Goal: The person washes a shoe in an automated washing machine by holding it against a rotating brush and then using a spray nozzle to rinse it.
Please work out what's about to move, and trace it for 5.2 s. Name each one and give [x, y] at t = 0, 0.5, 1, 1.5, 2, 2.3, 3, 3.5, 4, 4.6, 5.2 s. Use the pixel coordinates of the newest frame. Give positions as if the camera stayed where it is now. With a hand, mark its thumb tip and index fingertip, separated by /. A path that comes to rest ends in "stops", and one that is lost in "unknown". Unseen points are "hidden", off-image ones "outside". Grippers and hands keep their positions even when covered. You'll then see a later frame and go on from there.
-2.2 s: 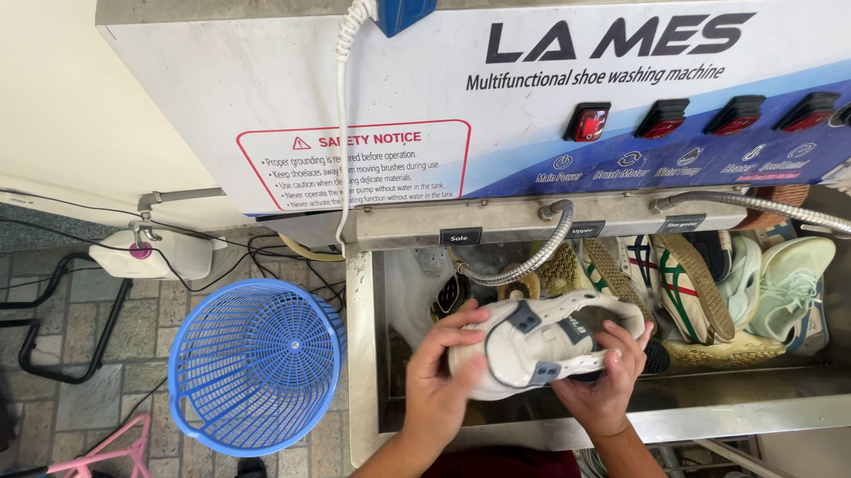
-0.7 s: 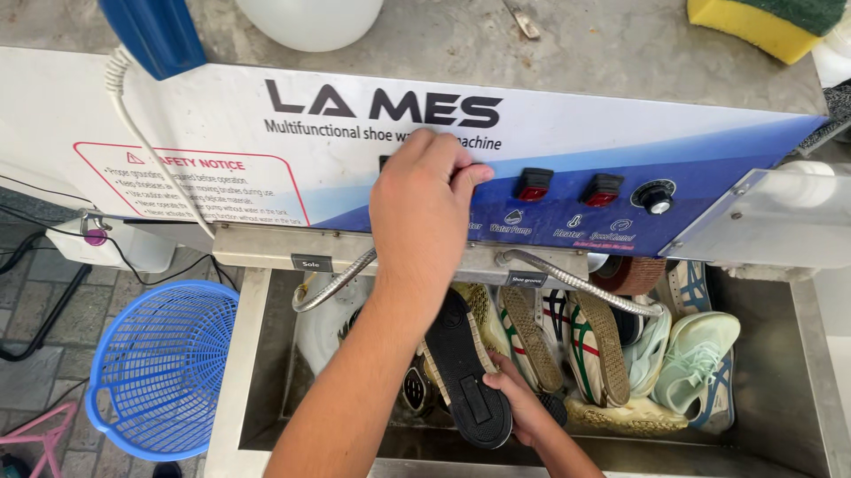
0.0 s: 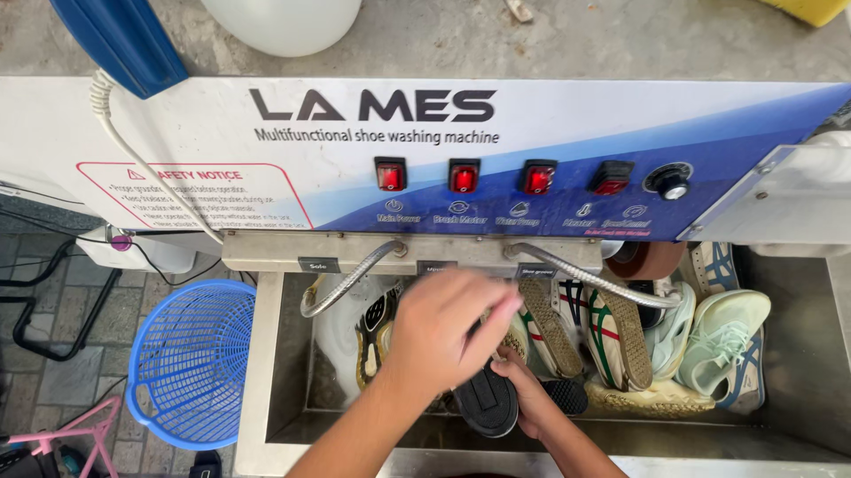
white sneaker with black sole: [484, 392] [395, 348] [352, 340] [351, 324] [348, 320] [349, 323] [348, 334] [371, 373] [383, 375] [348, 342] [351, 336]
left hand: [509, 302]/[500, 296] [347, 309]/[371, 311] unknown
right hand: [498, 362]/[488, 347] [416, 340]/[389, 350] [380, 339]/[379, 323] [335, 350]/[380, 308] [327, 319]/[361, 298] [334, 315]/[366, 296] [328, 368]/[390, 318] [360, 425]/[404, 368] [387, 415]/[391, 385] [361, 327]/[377, 316] [330, 341]/[367, 319]

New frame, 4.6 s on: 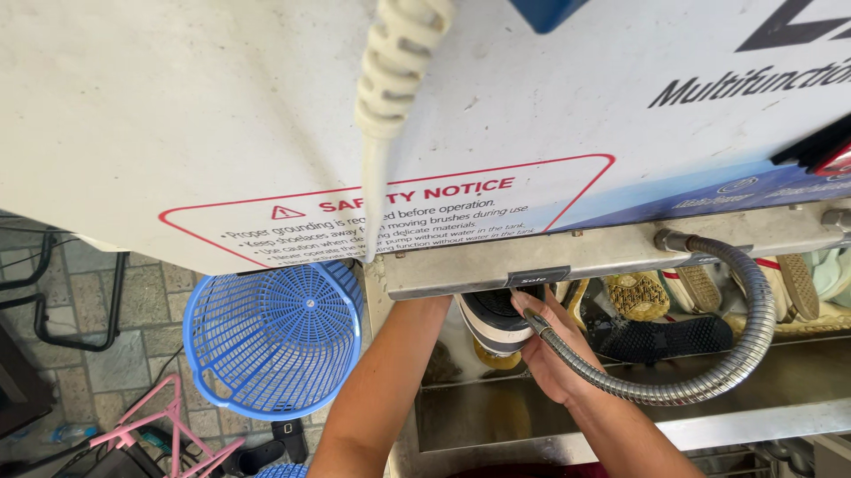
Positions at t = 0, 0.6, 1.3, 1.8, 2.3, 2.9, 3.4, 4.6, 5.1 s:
white sneaker with black sole: [496, 313] [499, 306] [517, 336] [524, 367] [526, 331] [481, 305] [481, 310] [492, 384] [528, 380]
right hand: [523, 297]/[513, 275] [489, 319]/[502, 281] [507, 403]/[539, 312] [544, 470]/[551, 361] [632, 348]/[591, 310] [492, 195]/[456, 202] [502, 228]/[463, 231] [511, 272]/[458, 291] [616, 338]/[581, 319]

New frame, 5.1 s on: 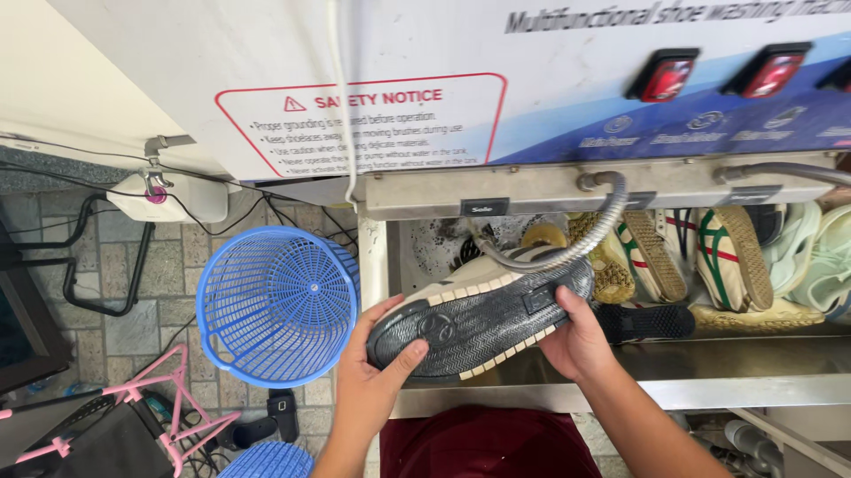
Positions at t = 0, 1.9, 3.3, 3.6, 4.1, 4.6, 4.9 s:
white sneaker with black sole: [481, 316] [274, 307] [387, 278] stops
blue spray gun with white bottle: hidden [722, 320] [526, 463] [521, 467] [513, 474] stops
left hand: [425, 349]/[399, 302] [231, 331]/[248, 268] [330, 263]/[353, 248] [331, 262]/[354, 247] [332, 264]/[353, 249] [336, 267]/[346, 249] [337, 269]/[347, 251]
right hand: [563, 289]/[537, 276] [734, 295]/[754, 274] outside/[541, 437] outside/[537, 441] outside/[526, 439] stops

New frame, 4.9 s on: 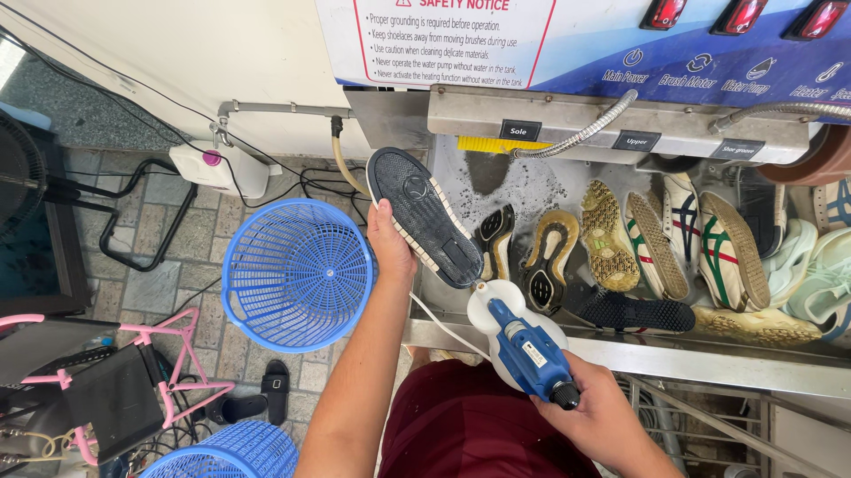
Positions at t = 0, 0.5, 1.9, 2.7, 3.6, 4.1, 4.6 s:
left hand: [382, 202]/[392, 190] [383, 203]/[394, 193] [386, 230]/[374, 224] [387, 231]/[375, 222] stops

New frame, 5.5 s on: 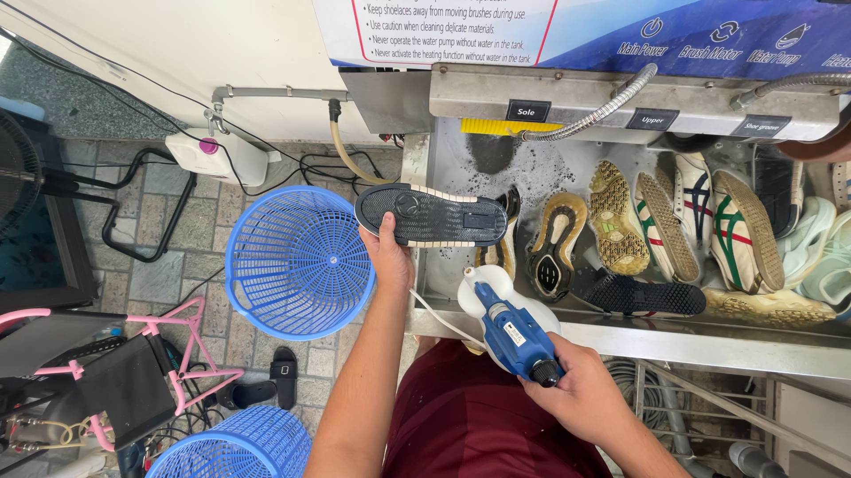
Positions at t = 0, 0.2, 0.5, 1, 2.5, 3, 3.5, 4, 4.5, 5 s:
blue spray gun with white bottle: [509, 329] [508, 327] [510, 326] [508, 319] [521, 306] [528, 310] [525, 308] [532, 311] [557, 333] [557, 327]
left hand: [388, 216]/[376, 205] [388, 216]/[376, 205] [389, 216]/[376, 204] [388, 216]/[377, 204] [386, 217]/[375, 206] [385, 216]/[374, 207] [384, 215]/[372, 204] [385, 215]/[365, 204] [396, 212]/[412, 183] [421, 197]/[418, 186]
right hand: [527, 384]/[525, 356] [522, 380]/[526, 358] [521, 377]/[522, 352] [519, 371]/[520, 345] [525, 359]/[524, 332] [530, 362]/[530, 336] [528, 361]/[528, 336] [536, 366]/[537, 340] [557, 386]/[560, 351] [559, 379]/[561, 351]

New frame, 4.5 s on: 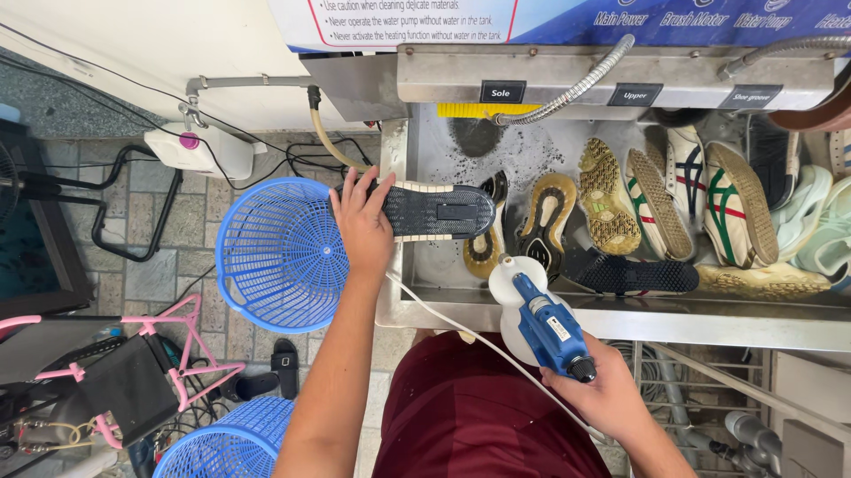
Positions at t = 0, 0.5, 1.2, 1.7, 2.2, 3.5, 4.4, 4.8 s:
blue spray gun with white bottle: [543, 321] [543, 315] [546, 306] [544, 302] [545, 295] [512, 294] [525, 297] [524, 297]
left hand: [375, 206]/[390, 176] [399, 189]/[396, 178] [398, 189]/[395, 177] [399, 189]/[396, 177] [399, 189]/[395, 178] [398, 190]/[395, 178] [407, 199]/[414, 180] [406, 199]/[414, 180]
right hand: [544, 375]/[546, 339] [546, 367]/[548, 339] [549, 359]/[552, 337] [547, 356]/[549, 336] [545, 352]/[550, 333] [520, 347]/[520, 316] [529, 350]/[530, 323] [528, 348]/[530, 323]

